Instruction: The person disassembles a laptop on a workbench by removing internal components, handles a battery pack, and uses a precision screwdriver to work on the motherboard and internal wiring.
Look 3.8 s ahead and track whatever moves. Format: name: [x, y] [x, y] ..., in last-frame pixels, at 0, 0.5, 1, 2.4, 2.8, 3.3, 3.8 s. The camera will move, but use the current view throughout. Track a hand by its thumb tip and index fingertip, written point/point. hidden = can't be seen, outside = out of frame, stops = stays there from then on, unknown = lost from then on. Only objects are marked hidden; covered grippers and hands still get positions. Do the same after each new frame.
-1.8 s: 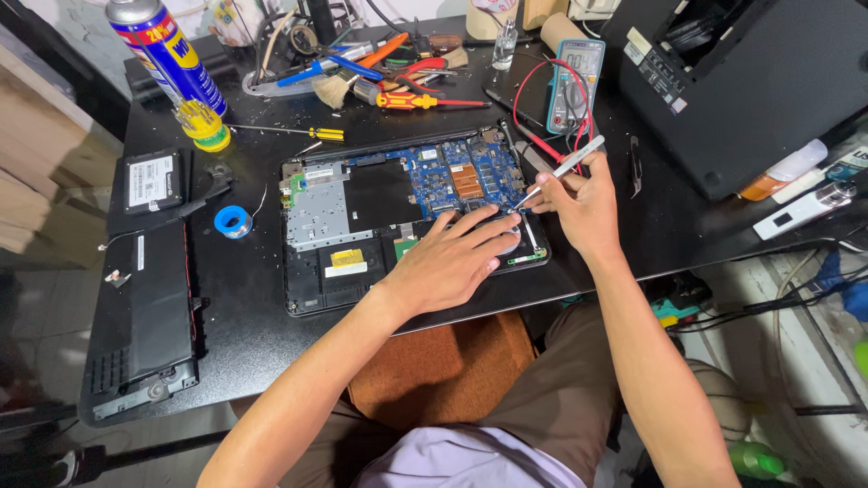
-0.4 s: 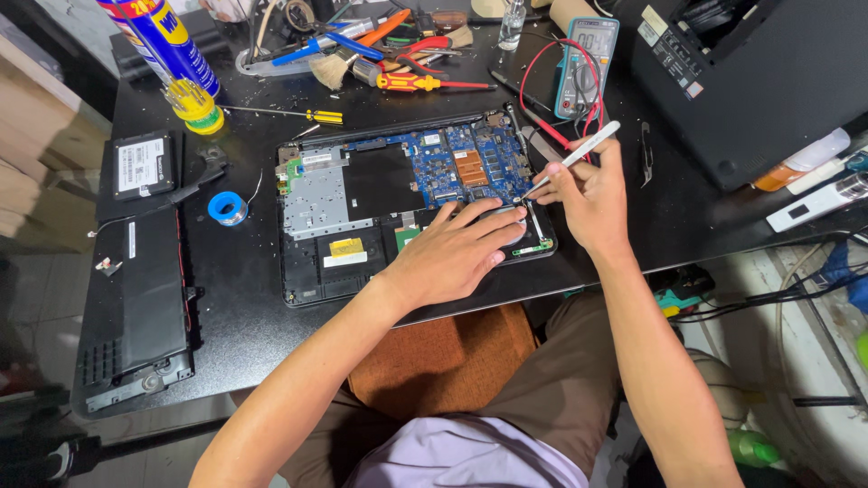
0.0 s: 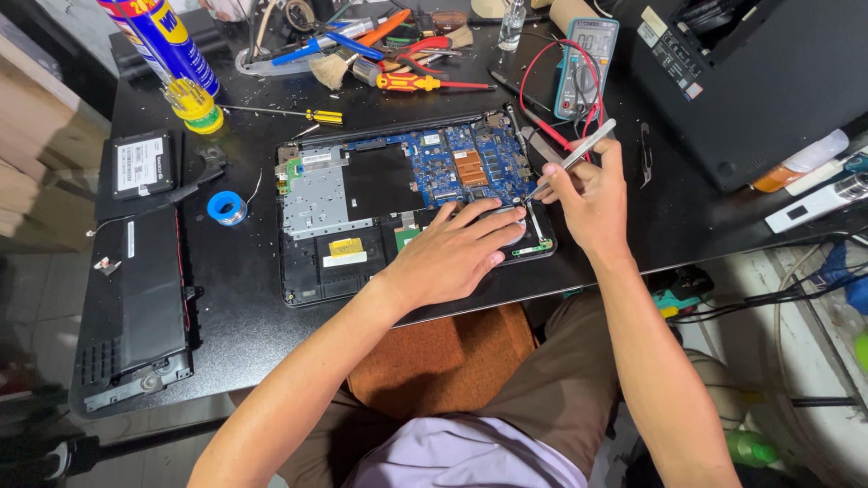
silver metal tweezers: [570, 159] [568, 162] [566, 164] [561, 160] [569, 157] [546, 181] [529, 193]
right hand: [550, 165]/[577, 150] [544, 173]/[569, 149] [540, 174]/[569, 153] [534, 178]/[557, 144] [553, 164]/[573, 143] [529, 193]/[531, 177] [518, 200]/[520, 192]

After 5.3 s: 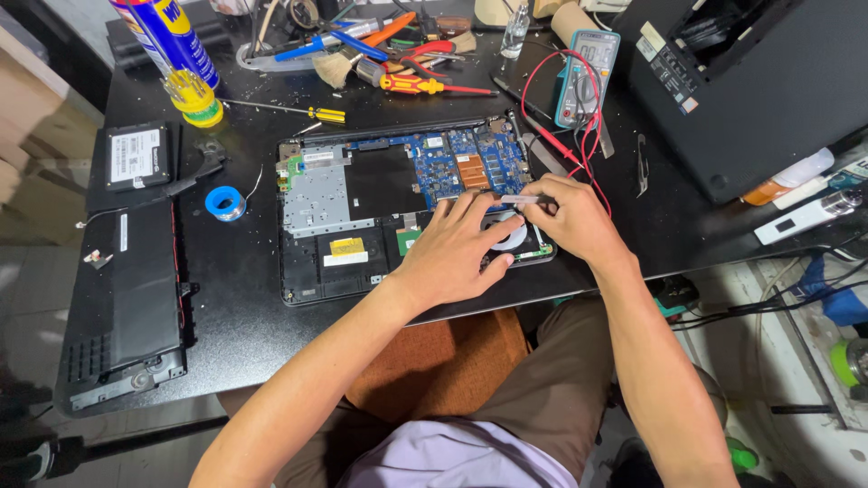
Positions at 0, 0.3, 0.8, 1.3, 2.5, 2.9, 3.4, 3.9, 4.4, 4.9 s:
silver metal tweezers: [526, 199] [530, 200] [534, 201] [535, 202] [534, 203] [540, 200] [557, 194] [578, 179] stops
left hand: [507, 263]/[516, 221] [508, 262]/[514, 215] [520, 253]/[516, 204] [517, 253]/[515, 212] [518, 256]/[505, 221] [507, 259]/[506, 231] [507, 260]/[507, 229] [508, 259]/[506, 228] [507, 257]/[507, 226] [508, 256]/[518, 218]
right hand: [526, 207]/[523, 196] [527, 206]/[524, 196] [529, 211]/[524, 198] [530, 211]/[525, 198] [530, 211]/[526, 197] [530, 207]/[523, 197] [548, 190]/[543, 194] [564, 176]/[567, 174] stops

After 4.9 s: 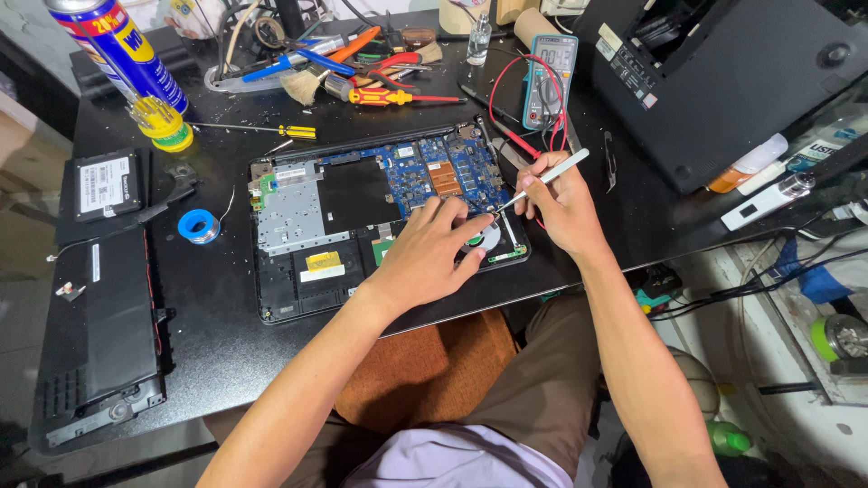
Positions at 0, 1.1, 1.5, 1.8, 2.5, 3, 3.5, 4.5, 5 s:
silver metal tweezers: [545, 178] [549, 205] [534, 213] [527, 213] [550, 195] [525, 139] [505, 146] [522, 142] [522, 142]
left hand: [481, 257]/[488, 220] [489, 254]/[478, 220] [484, 247]/[479, 224] [483, 248]/[480, 224] [487, 251]/[477, 229] [477, 246]/[468, 224] [269, 152]/[268, 148] [226, 158]/[230, 143] [233, 158]/[233, 144]
right hand: [527, 177]/[535, 171] [509, 192]/[505, 181] [497, 211]/[494, 200] [493, 212]/[494, 200] [532, 177]/[530, 161] [534, 160]/[536, 141] [517, 163]/[515, 142] [269, 130]/[263, 110] [257, 156]/[249, 129]

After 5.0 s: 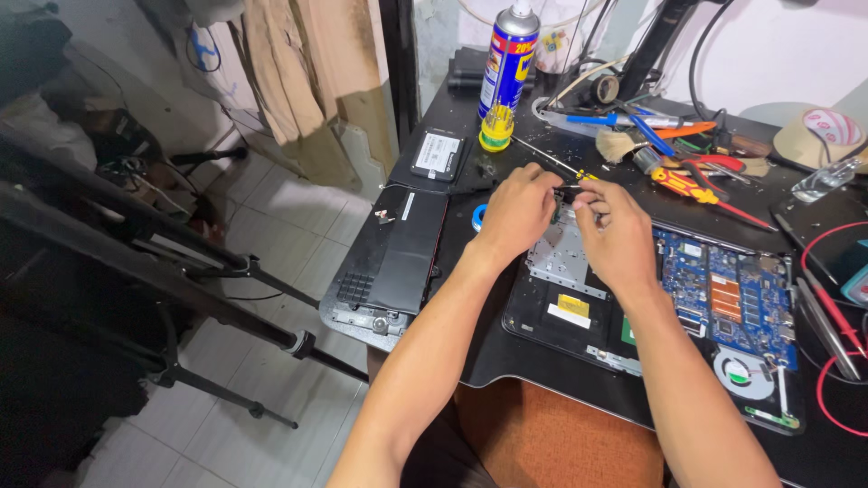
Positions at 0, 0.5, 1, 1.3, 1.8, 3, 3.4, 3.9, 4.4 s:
black laptop battery pack: [400, 252] [387, 260] [385, 250] [397, 238] [415, 214] [565, 184] [690, 197] [725, 230] [692, 255]
small black wired speaker: [481, 174] [481, 174] hidden hidden hidden [676, 151] [801, 194] [827, 249] [796, 272]
left hand: [549, 194]/[557, 185] [459, 212]/[433, 199] [447, 235]/[408, 202] [454, 228]/[413, 185] [455, 223]/[414, 166] [496, 277]/[492, 245] [545, 246]/[547, 227] [593, 192]/[600, 185] [591, 220]/[588, 208]
right hand: [577, 206]/[585, 183] [516, 222]/[512, 199] [465, 201]/[455, 186] [473, 182]/[465, 169] [457, 180]/[472, 147] [643, 164]/[680, 144] [775, 209]/[827, 194] [801, 251]/[845, 240] [769, 265]/[805, 246]

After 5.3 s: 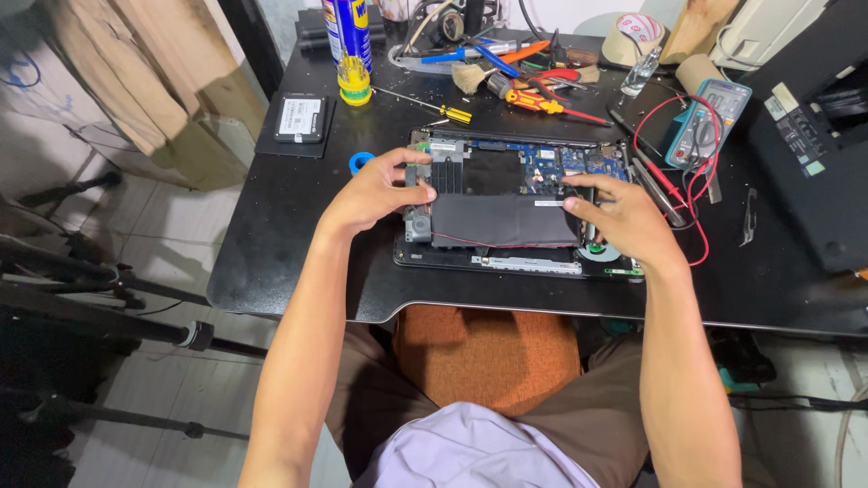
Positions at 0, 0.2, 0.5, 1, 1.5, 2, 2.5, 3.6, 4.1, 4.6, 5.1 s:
black laptop battery pack: [502, 220] [501, 226] [499, 226] [498, 230] [497, 231] [498, 229] [498, 229] [492, 233] [510, 227] stops
small black wired speaker: [591, 203] [590, 207] [589, 206] [589, 210] [587, 212] [587, 210] [588, 213] [633, 209] [640, 231] stops
left hand: [430, 194]/[432, 162] [431, 201]/[440, 167] [431, 202]/[440, 171] [431, 206]/[439, 175] [430, 208]/[437, 178] [430, 205]/[437, 176] [432, 207]/[438, 179] [447, 206]/[441, 182] [531, 267]/[538, 207] [533, 266]/[543, 210] [531, 266]/[539, 214]
right hand: [567, 208]/[565, 186] [563, 216]/[565, 197] [562, 219]/[569, 199] [561, 222]/[568, 204] [559, 223]/[565, 207] [558, 223]/[565, 205] [561, 225]/[567, 207] [613, 230]/[627, 192] [631, 233]/[631, 211] [635, 236]/[634, 212] [638, 243]/[637, 218]

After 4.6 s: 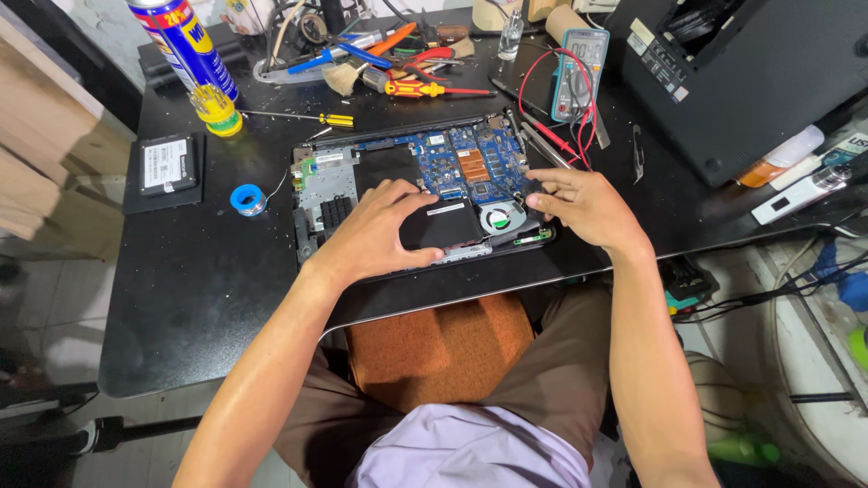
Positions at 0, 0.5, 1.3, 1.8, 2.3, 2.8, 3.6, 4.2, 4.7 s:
right hand: [530, 200]/[526, 175] [534, 206]/[529, 180] [532, 217]/[533, 187] [532, 209]/[532, 176] [525, 211]/[515, 179] [529, 215]/[531, 190] stops

